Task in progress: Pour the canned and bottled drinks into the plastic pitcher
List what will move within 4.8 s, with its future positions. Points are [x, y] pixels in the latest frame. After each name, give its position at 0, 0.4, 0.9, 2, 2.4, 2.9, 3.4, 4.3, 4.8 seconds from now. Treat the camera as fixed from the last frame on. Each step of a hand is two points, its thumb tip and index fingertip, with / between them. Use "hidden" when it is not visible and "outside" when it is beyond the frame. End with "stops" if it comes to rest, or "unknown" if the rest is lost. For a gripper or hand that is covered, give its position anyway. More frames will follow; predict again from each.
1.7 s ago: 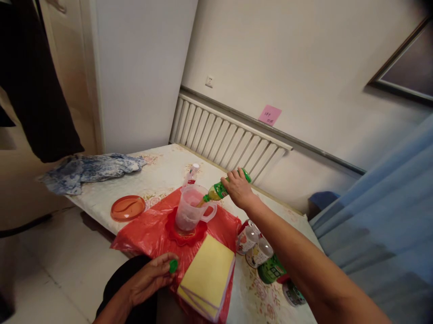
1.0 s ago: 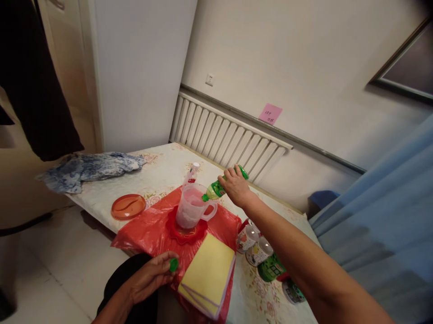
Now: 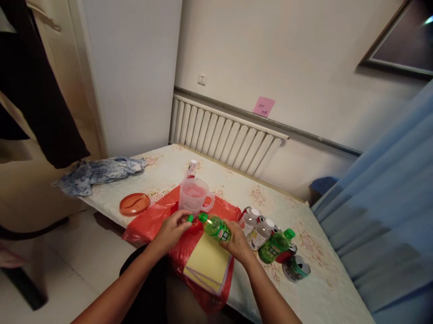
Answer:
green tea bottle: [218, 229] [220, 244] [220, 250] [201, 249] [163, 194] [178, 176] [183, 176] stops
green bottle cap: [191, 219] [203, 229] [206, 233] [192, 225] [158, 174] [180, 163] [185, 164] stops
left hand: [191, 223]/[193, 215] [204, 234]/[209, 227] [206, 238]/[211, 233] [194, 231]/[198, 230] [160, 176]/[161, 175] [179, 167]/[181, 165] [181, 169]/[184, 161] [197, 201]/[196, 195] [213, 266]/[212, 262]
right hand: [221, 239]/[218, 223] [227, 257]/[223, 235] [227, 265]/[223, 245] [206, 268]/[213, 236] [217, 250]/[216, 240] [214, 253]/[212, 247] [215, 252]/[212, 247] [220, 256]/[218, 245] [273, 247]/[285, 249]

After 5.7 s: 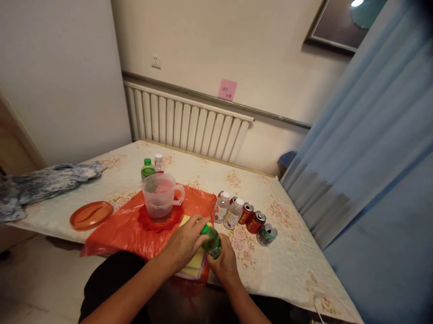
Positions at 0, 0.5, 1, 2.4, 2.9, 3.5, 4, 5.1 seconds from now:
green tea bottle: [212, 243] [193, 206] [192, 179] [180, 169] [180, 170] [184, 192] [187, 227] [152, 240]
green bottle cap: [204, 229] [148, 236] [136, 253] [138, 253] [138, 253] [139, 232] [156, 222] [120, 227]
left hand: [206, 235]/[212, 221] [157, 238]/[157, 233] [141, 253]/[146, 246] [141, 254]/[147, 246] [141, 254]/[146, 246] [148, 234]/[149, 225] [161, 229]/[165, 218] [125, 233]/[129, 228]
right hand: [212, 250]/[213, 236] [200, 216]/[197, 201] [200, 180]/[194, 171] [178, 174]/[175, 166] [178, 174]/[176, 167] [191, 199]/[189, 189] [193, 237]/[187, 224] [172, 251]/[174, 225]

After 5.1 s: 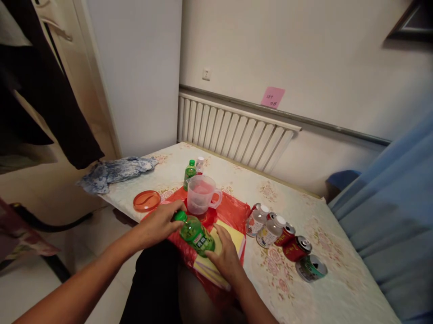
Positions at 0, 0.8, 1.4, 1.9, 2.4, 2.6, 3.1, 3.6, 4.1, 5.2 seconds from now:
green tea bottle: [196, 235] [179, 182] stops
green bottle cap: [179, 217] [178, 167] stops
clear bottle with yellow label: [270, 232] [270, 232] [270, 232] [270, 232] [270, 232] [271, 229] [257, 239] [238, 251] [231, 206] [226, 175]
white bottle cap: [280, 221] [280, 221] [280, 221] [280, 221] [280, 221] [281, 218] [265, 226] [238, 239] [186, 235] [178, 242]
left hand: [180, 223]/[183, 219] [177, 171]/[180, 167] [180, 172]/[184, 165] [173, 173]/[173, 166] [194, 234]/[194, 233] [205, 256]/[204, 254] [214, 253]/[214, 252] [236, 244]/[243, 234] [190, 230]/[192, 232] [179, 240]/[185, 235]
right hand: [210, 250]/[214, 226] [218, 256]/[214, 246] [218, 258]/[213, 246] [219, 256]/[214, 245] [243, 250]/[249, 244] [266, 234]/[280, 235] unknown

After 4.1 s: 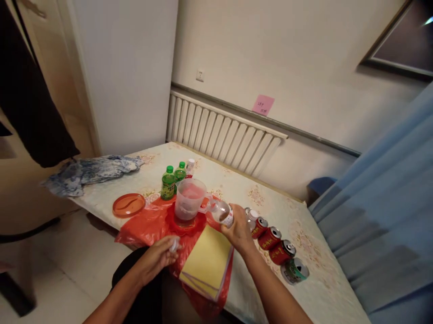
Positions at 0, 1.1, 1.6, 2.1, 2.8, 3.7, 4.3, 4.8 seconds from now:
clear bottle with yellow label: [222, 212] [217, 180] [214, 176] [213, 187] [208, 240] [154, 203] [157, 196] [157, 195]
white bottle cap: [174, 245] [164, 252] [164, 253] [166, 251] [194, 234] [150, 190] [158, 181] [158, 181]
left hand: [178, 239]/[179, 241] [165, 250]/[172, 245] [165, 253]/[172, 247] [167, 251]/[173, 246] [197, 239]/[200, 229] [151, 194]/[154, 187] [161, 186]/[159, 172] [152, 187]/[148, 177]
right hand: [226, 223]/[226, 207] [216, 179]/[210, 177] [209, 177]/[204, 178] [219, 191]/[216, 182] [213, 251]/[211, 231] [225, 269]/[225, 252] [231, 264]/[232, 251] [241, 228]/[251, 227]

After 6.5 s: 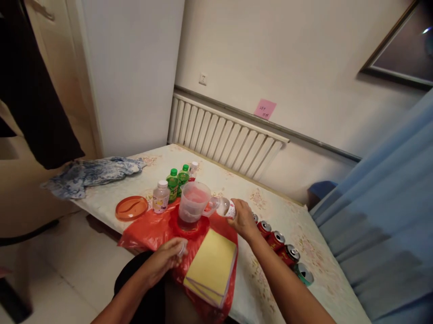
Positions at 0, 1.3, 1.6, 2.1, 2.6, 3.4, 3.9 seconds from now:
clear bottle with red label: [225, 208] [221, 181] [221, 181] [218, 191] [218, 224] [205, 252] [153, 219]
white bottle cap: [181, 249] [172, 258] [172, 258] [175, 254] [199, 221] [191, 242] [148, 204]
left hand: [185, 244]/[187, 245] [172, 256]/[178, 250] [172, 257]/[178, 249] [177, 255]/[180, 246] [201, 227]/[203, 216] [195, 248]/[198, 238] [149, 210]/[152, 201]
right hand: [231, 216]/[229, 202] [217, 182]/[215, 180] [217, 182]/[215, 181] [221, 198]/[222, 187] [221, 232]/[220, 224] [208, 264]/[206, 243] [215, 270]/[212, 249]

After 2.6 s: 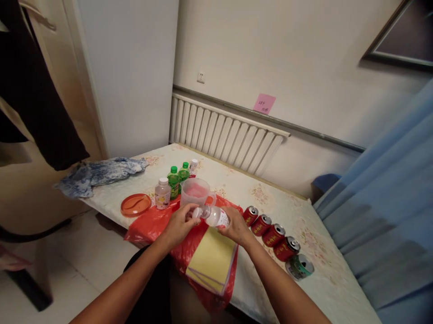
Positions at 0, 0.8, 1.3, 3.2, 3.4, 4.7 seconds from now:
clear bottle with red label: [216, 217] [204, 243] [155, 214] [151, 204] stops
white bottle cap: [197, 213] [189, 233] [149, 199] [151, 190] stops
teal drink can: [300, 266] [300, 266] [300, 266] hidden [304, 264] [211, 181]
left hand: [199, 219]/[201, 209] [194, 238]/[196, 229] [150, 204]/[153, 197] [200, 257]/[201, 253] [203, 254]/[204, 249] [197, 247]/[202, 243]
right hand: [220, 225]/[219, 216] [208, 254]/[205, 235] [215, 259]/[212, 240] unknown

